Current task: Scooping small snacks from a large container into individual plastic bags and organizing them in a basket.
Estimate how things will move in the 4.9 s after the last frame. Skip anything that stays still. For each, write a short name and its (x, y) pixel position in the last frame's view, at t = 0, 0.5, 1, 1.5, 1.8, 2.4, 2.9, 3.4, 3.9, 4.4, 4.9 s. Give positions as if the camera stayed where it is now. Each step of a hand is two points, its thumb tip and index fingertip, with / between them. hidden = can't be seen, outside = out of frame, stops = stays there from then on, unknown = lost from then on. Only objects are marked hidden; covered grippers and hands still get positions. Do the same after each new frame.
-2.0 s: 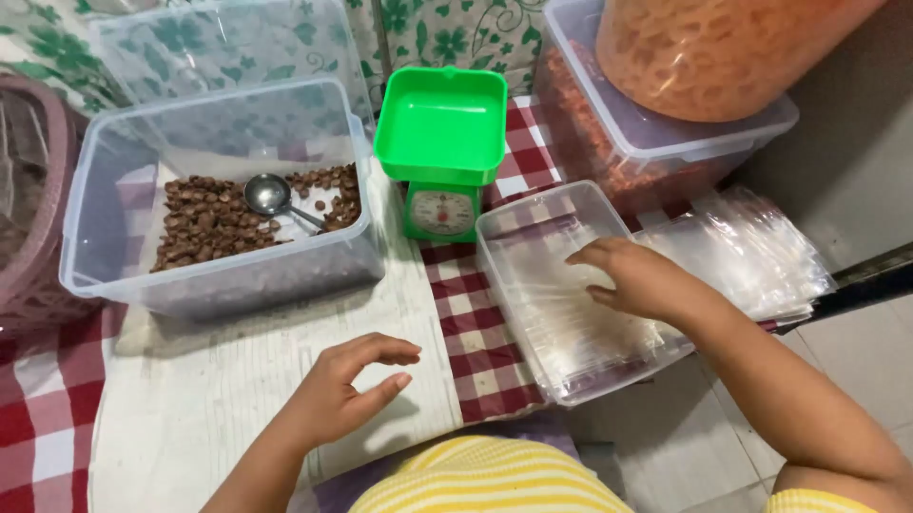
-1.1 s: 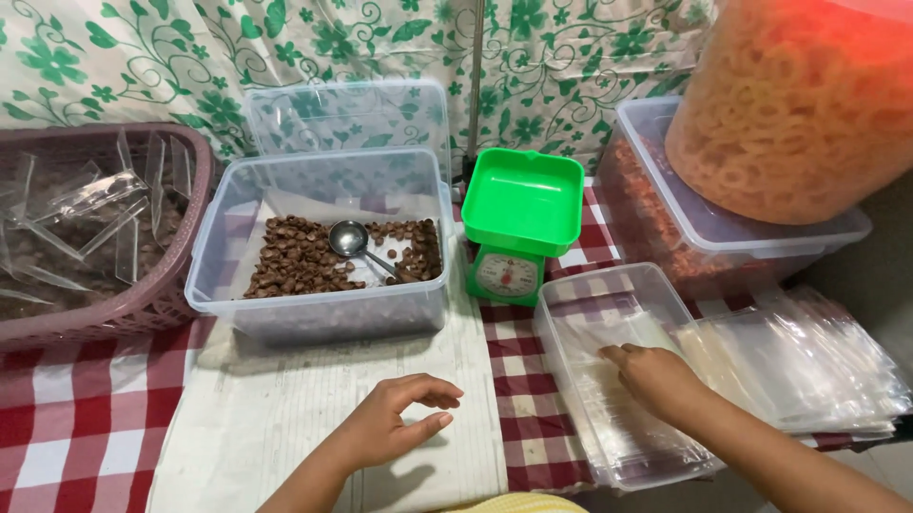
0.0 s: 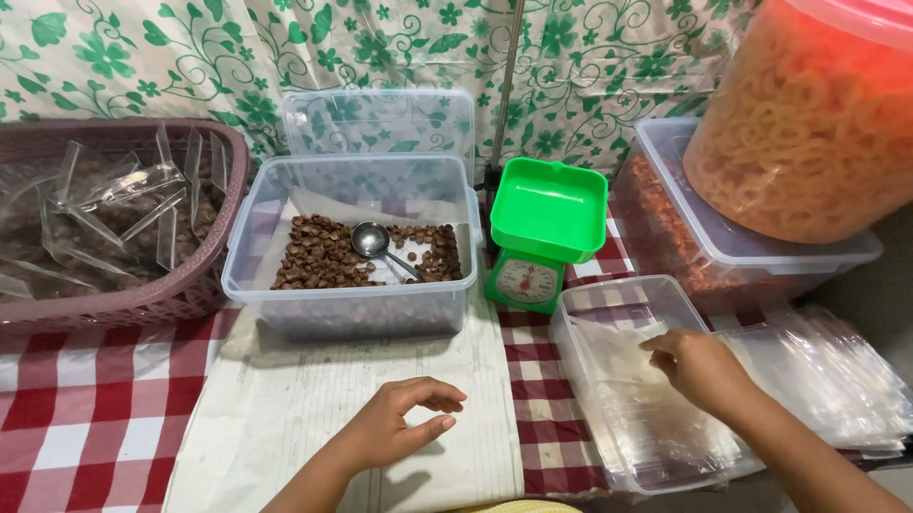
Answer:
small clear plastic bag: (638, 368) (682, 236) (433, 378) (405, 338) (407, 337) (436, 354) (435, 363) (422, 364) (434, 375) (432, 369) (438, 365)
left hand: (453, 418)/(464, 402) (458, 421)/(467, 387) (505, 413)/(405, 324) (476, 373)/(427, 302) (482, 357)/(442, 301) (499, 392)/(463, 318) (489, 396)/(465, 329) (474, 372)/(446, 317) (475, 381)/(475, 335) (464, 375)/(450, 331) (437, 369)/(419, 351)
right hand: (658, 359)/(644, 348) (700, 292)/(693, 285) (459, 368)/(447, 385) (497, 334)/(481, 313) (486, 350)/(478, 312) (483, 342)/(471, 320) (475, 361)/(471, 324) (474, 351)/(462, 341) (469, 369)/(463, 382) (460, 383)/(447, 354) (469, 387)/(451, 351)

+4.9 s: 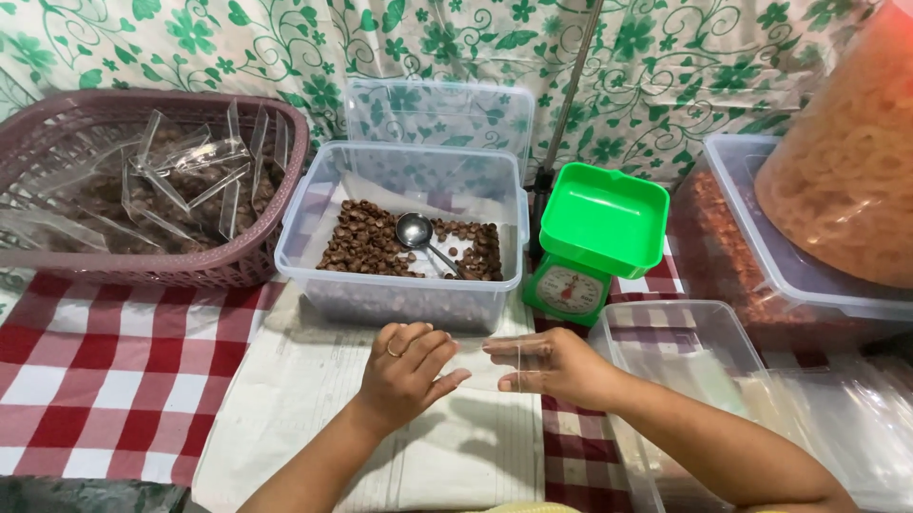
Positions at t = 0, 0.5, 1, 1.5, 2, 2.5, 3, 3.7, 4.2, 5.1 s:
small clear plastic bag: (471, 363) (473, 331) (479, 327) (480, 326) (485, 331) (481, 335) (474, 345) stops
left hand: (470, 368)/(454, 347) (411, 356)/(401, 319) (410, 350)/(404, 314) (408, 347)/(408, 315) (417, 346)/(420, 313) (423, 349)/(416, 326) (422, 345)/(407, 345) (418, 347)/(411, 351) (418, 352)/(410, 355) (405, 342)/(403, 361)
right hand: (500, 390)/(484, 351) (523, 364)/(502, 321) (523, 360)/(503, 319) (525, 358)/(504, 319) (521, 364)/(500, 325) (519, 368)/(498, 330) (519, 373)/(497, 336) (520, 372)/(498, 331) (521, 374)/(500, 333) (517, 378)/(498, 338)

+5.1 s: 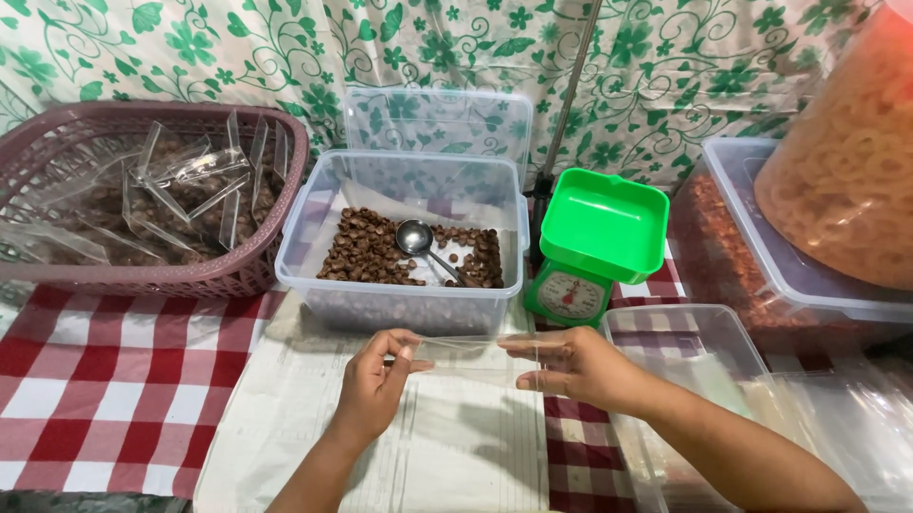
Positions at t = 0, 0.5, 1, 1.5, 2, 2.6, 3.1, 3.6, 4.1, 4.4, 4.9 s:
left hand: (407, 350)/(405, 368) (412, 353)/(413, 350) (414, 359)/(413, 364) (412, 368)/(401, 381) (412, 352)/(417, 343) (405, 354)/(413, 351) (404, 352)/(407, 364) (401, 351)/(410, 355) (414, 369)/(415, 353) (415, 365)/(415, 356) (396, 360)/(402, 361)
right hand: (519, 385)/(500, 344) (524, 378)/(504, 334) (523, 375)/(504, 338) (520, 378)/(500, 340) (521, 374)/(501, 338) (523, 374)/(499, 343) (521, 377)/(498, 344) (532, 369)/(509, 340) (530, 368)/(504, 344) (530, 370)/(505, 344) (528, 377)/(504, 343)

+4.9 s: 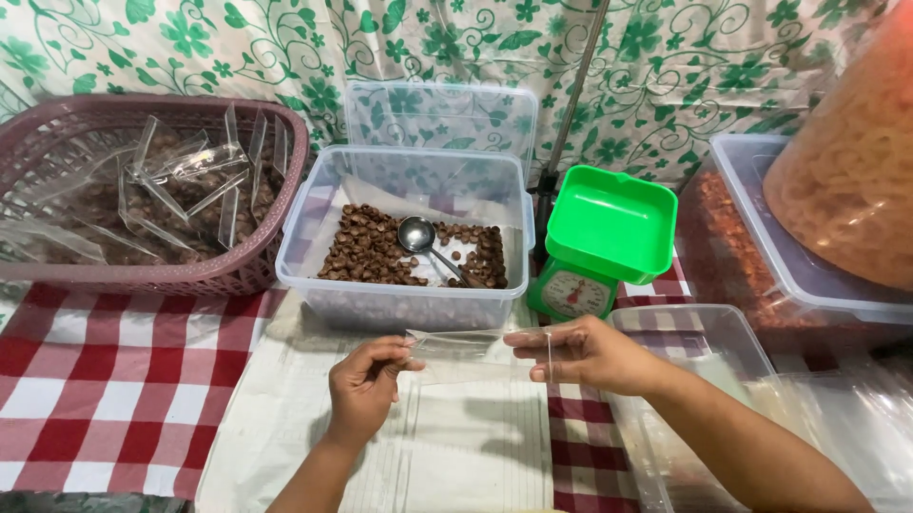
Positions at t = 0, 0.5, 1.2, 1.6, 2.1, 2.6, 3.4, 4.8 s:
left hand: (399, 360)/(404, 362) (403, 353)/(419, 344) (402, 346)/(415, 352) (403, 346)/(408, 358) (385, 357)/(405, 349) (408, 358)/(404, 352) (408, 359)/(409, 362) (403, 334)/(413, 340)

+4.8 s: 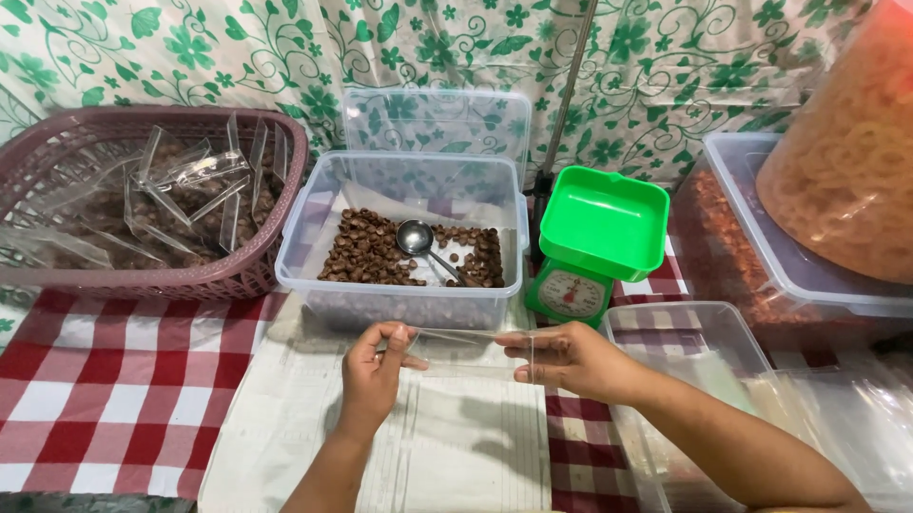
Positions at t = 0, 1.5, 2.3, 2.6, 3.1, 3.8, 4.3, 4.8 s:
small clear plastic bag: (469, 352) (467, 352) (453, 371) (485, 397) (465, 431) (405, 358) (376, 349) (326, 356)
left hand: (401, 331)/(411, 338) (399, 344)/(405, 355) (522, 377)/(505, 321) (533, 413)/(490, 350) (494, 428)/(458, 364) (438, 377)/(414, 319) (407, 362)/(388, 314) (366, 368)/(329, 319)
right hand: (516, 378)/(494, 341) (515, 371)/(493, 348) (499, 374)/(484, 372) (505, 406)/(480, 401) (528, 463)/(502, 437) (511, 269)/(510, 217) (470, 308)/(466, 243) (475, 286)/(489, 288)

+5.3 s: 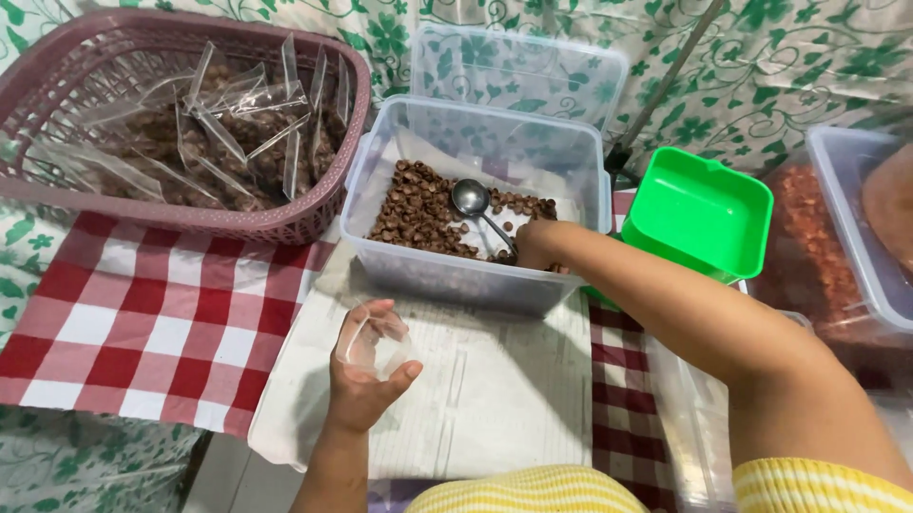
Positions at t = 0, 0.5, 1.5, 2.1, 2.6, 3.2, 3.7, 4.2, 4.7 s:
small clear plastic bag: (377, 346) (381, 349) (426, 343) (447, 313) (433, 143) (416, 150) (424, 146) (419, 142) (419, 140)
metal scoop with a dark handle: (485, 218) (499, 189) (491, 185) (486, 181) (488, 178) (486, 176) (481, 175) (474, 179) (476, 184)
left hand: (417, 360)/(388, 308) (413, 362)/(373, 307) (455, 355)/(438, 308) (494, 355)/(478, 259) (465, 95)/(447, 71) (456, 135)/(436, 99) (455, 150)/(439, 104) (450, 138)/(433, 95) (451, 135)/(432, 95)
right hand: (519, 280)/(536, 270) (512, 201)/(526, 200) (490, 124)/(509, 111) (492, 122)/(507, 113) (493, 130)/(511, 105) (493, 129)/(509, 108) (486, 131)/(502, 121) (484, 136)/(502, 131) (505, 128)/(526, 119)

